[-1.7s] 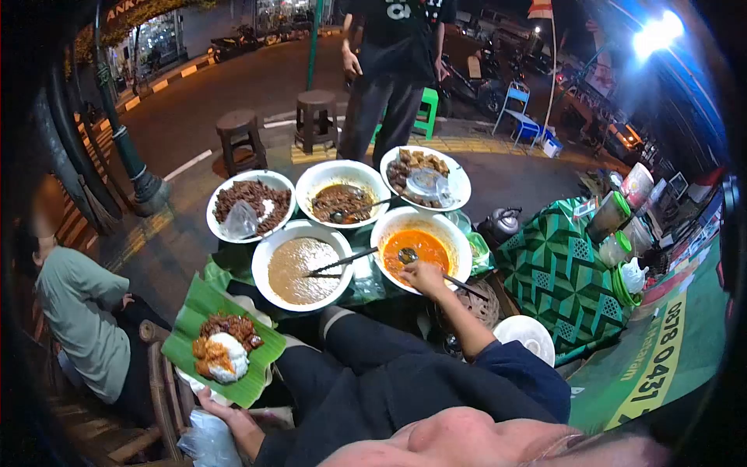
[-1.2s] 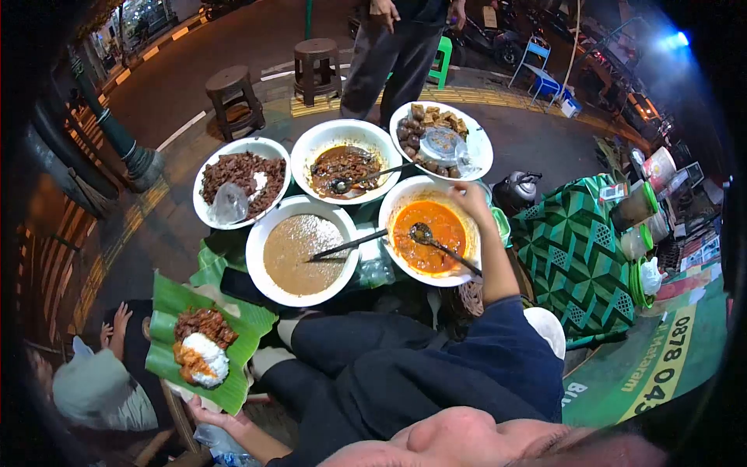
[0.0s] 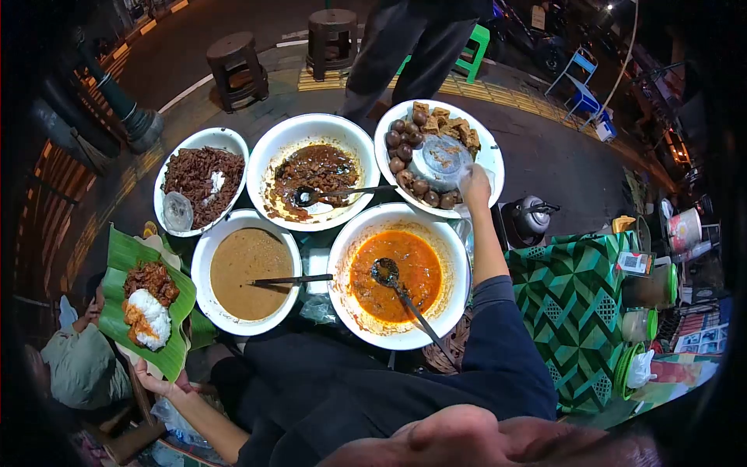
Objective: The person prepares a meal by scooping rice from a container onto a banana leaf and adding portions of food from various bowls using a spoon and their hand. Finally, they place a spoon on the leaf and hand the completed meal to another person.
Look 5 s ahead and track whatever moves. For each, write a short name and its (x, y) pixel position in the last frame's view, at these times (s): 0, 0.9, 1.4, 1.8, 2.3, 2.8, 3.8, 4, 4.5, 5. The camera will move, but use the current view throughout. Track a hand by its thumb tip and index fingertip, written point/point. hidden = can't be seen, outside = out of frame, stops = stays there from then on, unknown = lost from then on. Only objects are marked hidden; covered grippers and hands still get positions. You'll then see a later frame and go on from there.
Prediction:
banana leaf plate with rice and sides: (147, 306) (140, 291) (150, 311) (155, 301) (197, 264) (234, 254) (188, 281) (157, 318) (160, 369) (168, 387)
brown braised egg: hidden hidden hidden hidden hidden (345, 169) (219, 288) (183, 315) (180, 365) (193, 388)
clear plastic serving bag: (469, 182) (463, 173) (461, 174) (468, 163) (405, 153) (356, 171) (480, 173) (481, 176) (470, 188) (470, 188)
left hand: (139, 353)/(141, 334) (134, 348)/(135, 320) (144, 368)/(144, 338) (142, 358)/(142, 332) (170, 314)/(169, 294) (207, 297)/(209, 276) (164, 334)/(164, 310) (147, 371)/(142, 350) (157, 411)/(151, 392) (167, 424)/(163, 407)
right hand: (465, 176)/(468, 170) (454, 179)/(453, 174) (453, 179)/(454, 172) (460, 158)/(464, 153) (396, 148)/(400, 142) (330, 181)/(335, 156) (479, 178)/(478, 174) (471, 196)/(467, 184) (271, 282)/(269, 272) (281, 275)/(280, 269)

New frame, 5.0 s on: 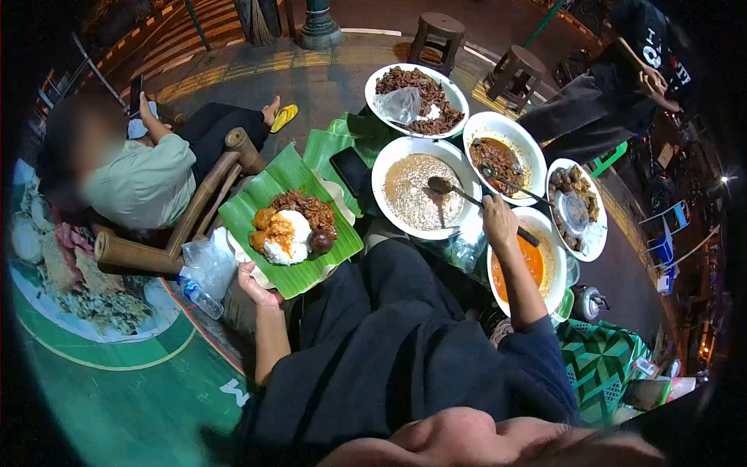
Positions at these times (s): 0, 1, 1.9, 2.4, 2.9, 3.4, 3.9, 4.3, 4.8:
banana leaf plate with rice and sides: (291, 224) (326, 218) (346, 210) (341, 213) (345, 211) (350, 209) (314, 204) (322, 194) (346, 215)
black-handled sauce ladle: (479, 204) (424, 211) (408, 194) (448, 197) (447, 204) (449, 192) (479, 220) stops
brown braised egg: (321, 242) (351, 238) (374, 230) (365, 237) (369, 234) (371, 235) (329, 221) (334, 213) (360, 238)
left hand: (250, 258)/(256, 241) (286, 244)/(290, 230) (306, 231)/(312, 217) (301, 235)/(306, 221) (304, 231)/(312, 217) (307, 228)/(315, 214) (275, 229)/(281, 215) (289, 225)/(291, 208) (298, 236)/(305, 221)
right hand: (486, 205)/(486, 200) (446, 223)/(445, 216) (447, 213)/(442, 202) (470, 217)/(468, 209) (476, 223)/(473, 215) (470, 211)/(468, 202) (492, 258)/(492, 249) (510, 362)/(510, 363) (470, 367)/(471, 369)

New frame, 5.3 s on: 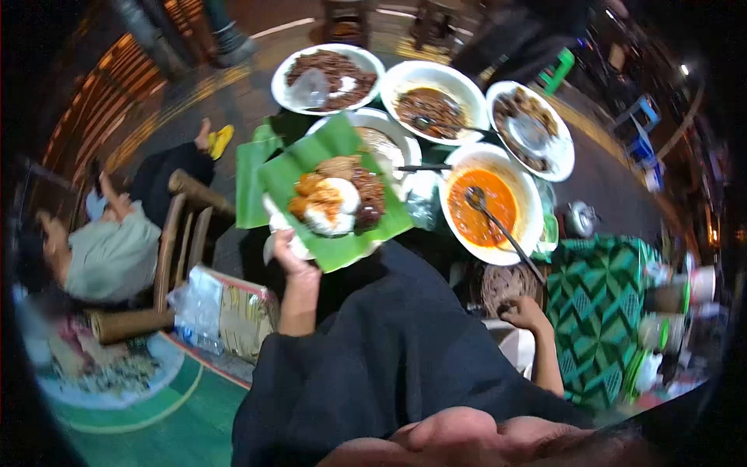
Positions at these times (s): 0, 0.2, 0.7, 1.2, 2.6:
banana leaf plate with rice and sides: (334, 195) (341, 192) (325, 196) (403, 153) (534, 57)
brown braised egg: (366, 215) (378, 205) (364, 206) (421, 185) (521, 60)
metal tablespoon: (507, 308) (498, 261) (338, 244) (380, 207) (495, 40)
left hand: (288, 226)/(288, 211) (300, 222)/(302, 205) (287, 224)/(291, 204) (340, 139)/(362, 133) (490, 43)/(511, 50)
right hand: (510, 307)/(505, 302) (500, 255)/(498, 247) (361, 243)/(348, 236) (485, 154)/(474, 161) (561, 83)/(555, 81)

